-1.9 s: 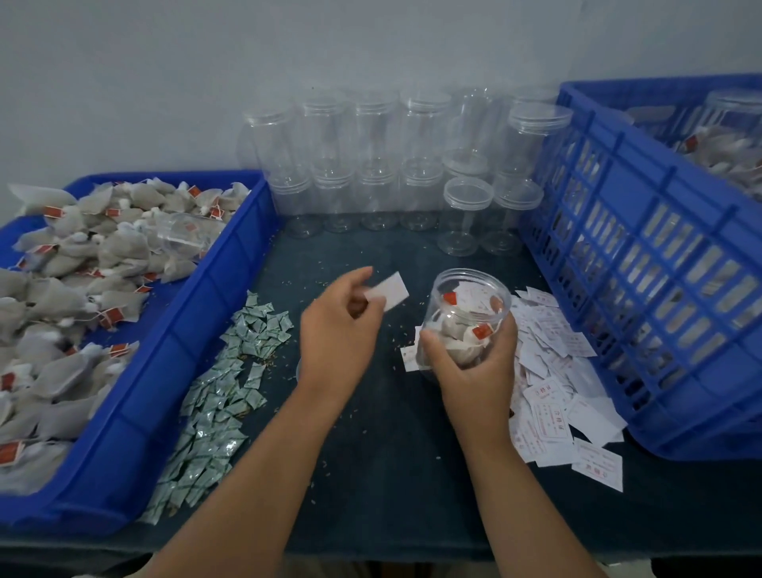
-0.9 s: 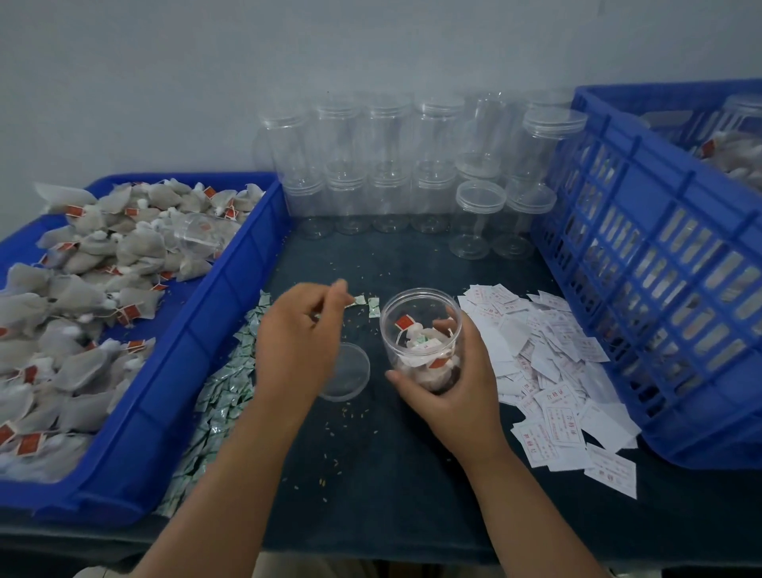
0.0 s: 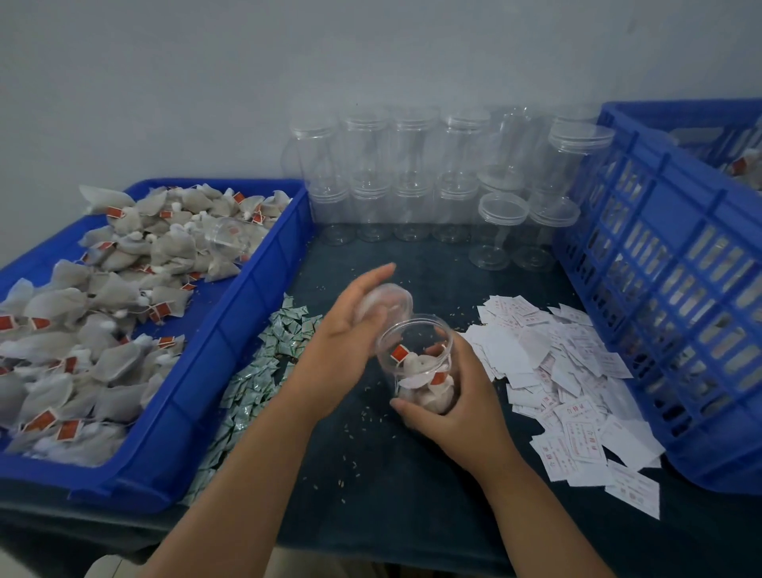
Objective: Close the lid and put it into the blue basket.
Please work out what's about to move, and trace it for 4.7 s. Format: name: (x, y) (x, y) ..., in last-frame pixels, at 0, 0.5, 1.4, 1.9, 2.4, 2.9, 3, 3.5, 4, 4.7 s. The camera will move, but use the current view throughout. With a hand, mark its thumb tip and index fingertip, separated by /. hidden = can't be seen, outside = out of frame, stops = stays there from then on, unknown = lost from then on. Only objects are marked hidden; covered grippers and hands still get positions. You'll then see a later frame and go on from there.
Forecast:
clear plastic cup: (420, 365) (429, 378) (426, 410) (430, 403) (428, 396) (422, 393) (420, 396) (421, 380) outside (694, 171)
clear round lid: (383, 310) (419, 351) (433, 362) (433, 360) (428, 347) (426, 346) (427, 350) (425, 351) outside (709, 135)
left hand: (383, 305)/(399, 273) (471, 376)/(452, 322) (491, 378)/(472, 354) (490, 368)/(470, 366) (454, 351)/(454, 318) (458, 358)/(426, 300) (460, 362)/(432, 295) (447, 354)/(432, 305) (534, 266)/(531, 283) (515, 281)/(516, 291)
right hand: (395, 401)/(428, 327) (394, 402)/(417, 344) (401, 408)/(414, 356) (399, 408)/(410, 363) (402, 406)/(422, 354) (399, 409)/(420, 352) (397, 406)/(417, 346) (398, 399)/(427, 316) (758, 74)/outside (662, 164)/(747, 137)

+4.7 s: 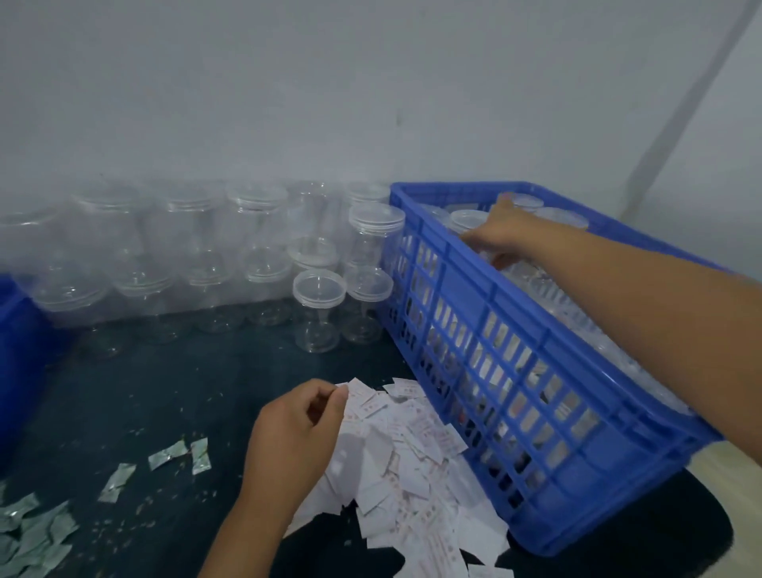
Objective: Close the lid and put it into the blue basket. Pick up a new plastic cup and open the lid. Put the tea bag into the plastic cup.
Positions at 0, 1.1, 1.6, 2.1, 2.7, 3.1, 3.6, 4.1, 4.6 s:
clear round lid: (473, 219) (470, 238) (470, 238) (470, 238) (470, 238) (470, 238) (470, 238) (470, 238) hidden
clear plastic cup: (373, 242) (373, 242) (372, 244) (339, 282) (266, 569) (260, 563) outside outside outside
clear round lid: (376, 216) (376, 216) (373, 217) (326, 241) (249, 535) outside outside outside outside
left hand: (342, 388)/(344, 399) (284, 454)/(280, 476) (234, 468)/(218, 518) (234, 466)/(213, 515) (177, 460)/(213, 469) outside/(282, 491) (229, 541)/(189, 529) (133, 570)/(134, 543) outside
right hand: (446, 241)/(495, 216) (285, 436)/(292, 377) (340, 227)/(413, 209) (297, 265)/(358, 225) outside/(281, 478) outside/(222, 529) outside/(226, 536) outside/(232, 525) outside/(211, 550)

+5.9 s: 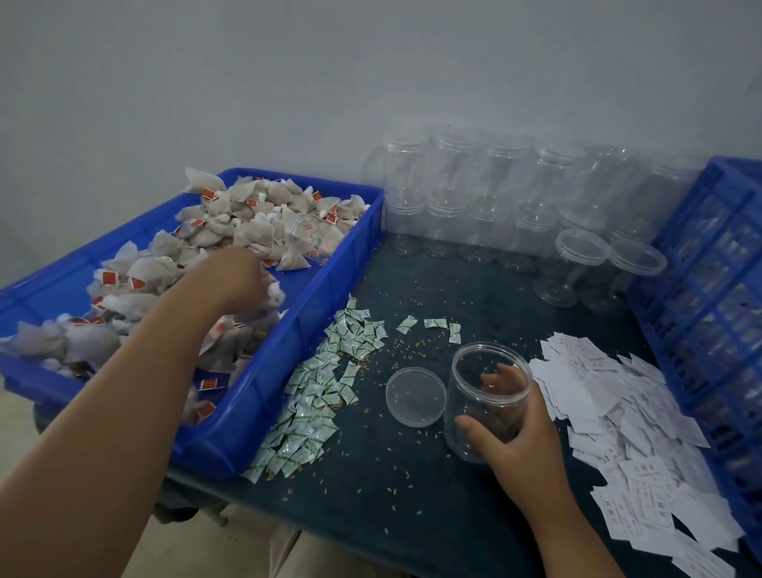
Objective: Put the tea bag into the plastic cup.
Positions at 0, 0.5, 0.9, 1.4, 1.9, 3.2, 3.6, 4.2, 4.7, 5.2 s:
bunch of white tea bags with red tags: (264, 294) (378, 258) (490, 348) (484, 408) (472, 414) (473, 412) (476, 413) hidden hidden hidden
bunch of white tea bags with red tags: hidden hidden hidden hidden hidden (366, 250) (480, 345) (476, 382) (491, 392) (486, 388)
left hand: (258, 291)/(247, 296) (363, 233)/(391, 223) (481, 317)/(508, 308) (505, 368)/(492, 370) (280, 278)/(286, 281) (361, 216)/(345, 252) (497, 316)/(476, 339) (498, 364)/(503, 344) (487, 358)/(507, 372) (491, 422)/(464, 428)
right hand: (456, 429)/(488, 369) (454, 428)/(491, 367) (448, 424)/(484, 368) (450, 428)/(484, 368) (441, 435)/(482, 372) (451, 427)/(488, 368) (451, 424)/(486, 369) (452, 420)/(491, 367) stops

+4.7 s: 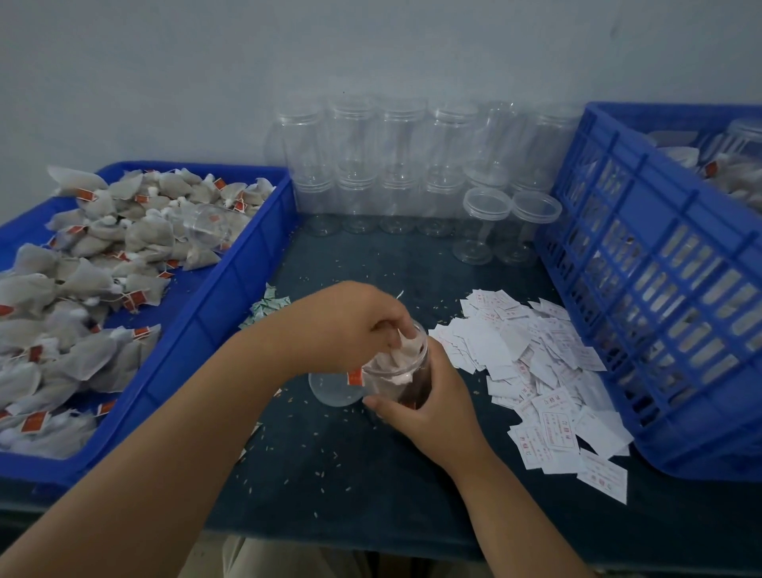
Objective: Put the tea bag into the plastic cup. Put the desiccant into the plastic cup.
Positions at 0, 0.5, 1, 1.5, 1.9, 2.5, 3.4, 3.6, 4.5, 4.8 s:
white tea bag with red tag: hidden hidden hidden hidden hidden hidden (168, 253) (182, 192) (389, 370) (389, 369)
left hand: (391, 326)/(413, 336) (397, 387)/(378, 398) (423, 377)/(389, 368) (319, 279)/(318, 294) (214, 267)/(218, 249) (241, 245)/(223, 197) (172, 263)/(148, 263) (204, 196)/(176, 195) (261, 328)/(261, 321) (271, 322)/(273, 329)
right hand: (365, 394)/(396, 332) (366, 391)/(391, 337) (371, 395)/(391, 340) (365, 408)/(393, 339) (361, 417)/(390, 343) (361, 420)/(381, 339) (364, 412)/(387, 339) stops

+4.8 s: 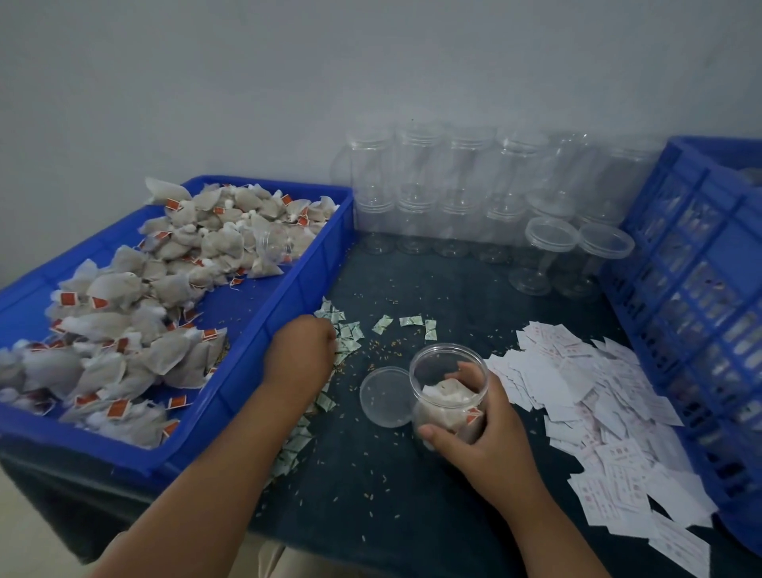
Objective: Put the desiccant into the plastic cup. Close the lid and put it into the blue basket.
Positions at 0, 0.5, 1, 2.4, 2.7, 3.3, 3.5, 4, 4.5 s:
clear plastic cup: (448, 396) (453, 397) (536, 370) (482, 384) (485, 381) (465, 398) (464, 401) (475, 401) (470, 406)
clear round lid: (388, 397) (388, 397) (388, 397) (388, 397) (393, 395) (439, 354) (457, 379) (472, 381) (464, 378)
white tea bag with red tag: (448, 398) (451, 399) (531, 377) hidden hidden hidden hidden hidden hidden
small green desiccant packet: hidden (455, 379) (528, 369) hidden (480, 383) (455, 400) hidden hidden hidden
left hand: (328, 336)/(329, 343) (473, 356)/(456, 357) (446, 351)/(453, 346) (462, 341)/(503, 339) (409, 402)/(372, 356) (472, 371)/(462, 303) (497, 430)/(494, 347) (529, 432)/(504, 363) (499, 388)/(500, 340)
right hand: (422, 438)/(447, 370) (419, 431)/(455, 363) (492, 385)/(560, 347) (448, 407)/(495, 355) (454, 409)/(497, 357) (427, 429)/(466, 360) (435, 428)/(471, 363) (440, 422)/(468, 364) (434, 424)/(452, 375)

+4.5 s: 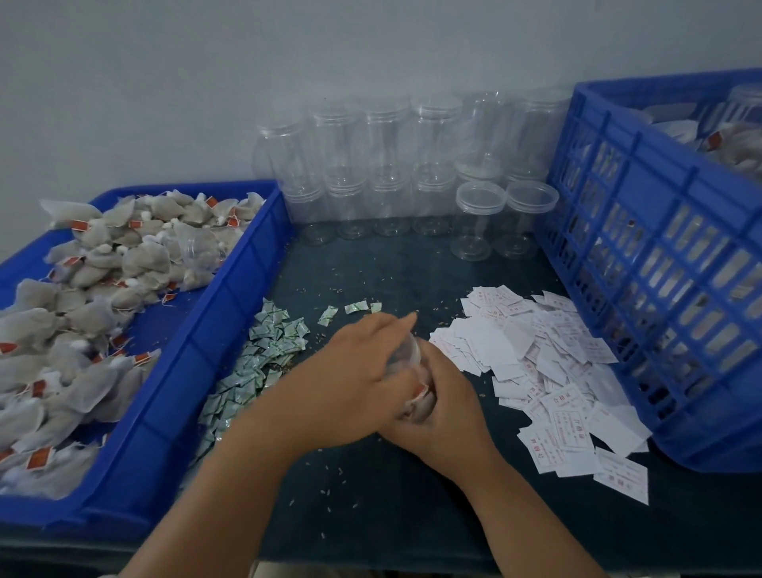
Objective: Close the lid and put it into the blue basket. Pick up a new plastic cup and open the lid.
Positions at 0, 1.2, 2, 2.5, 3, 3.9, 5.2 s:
clear plastic cup: (407, 384) (424, 363) outside (709, 185) (709, 180) hidden hidden
clear round lid: (395, 358) (434, 313) outside (718, 155) (716, 153) hidden hidden
clear plastic cup with lid: (476, 220) (476, 220) (476, 220) (476, 220) (476, 220) (476, 220) (375, 340)
left hand: (427, 362)/(427, 312) (400, 328)/(388, 286) (611, 218)/(576, 193) (683, 276)/outside (696, 280)/outside (352, 336)/(327, 375) (328, 315)/(321, 287)
right hand: (374, 409)/(387, 356) (412, 354)/(421, 319) outside (685, 189)/(729, 146) (720, 177)/(725, 85) (388, 355)/(411, 372) (351, 375)/(378, 316)

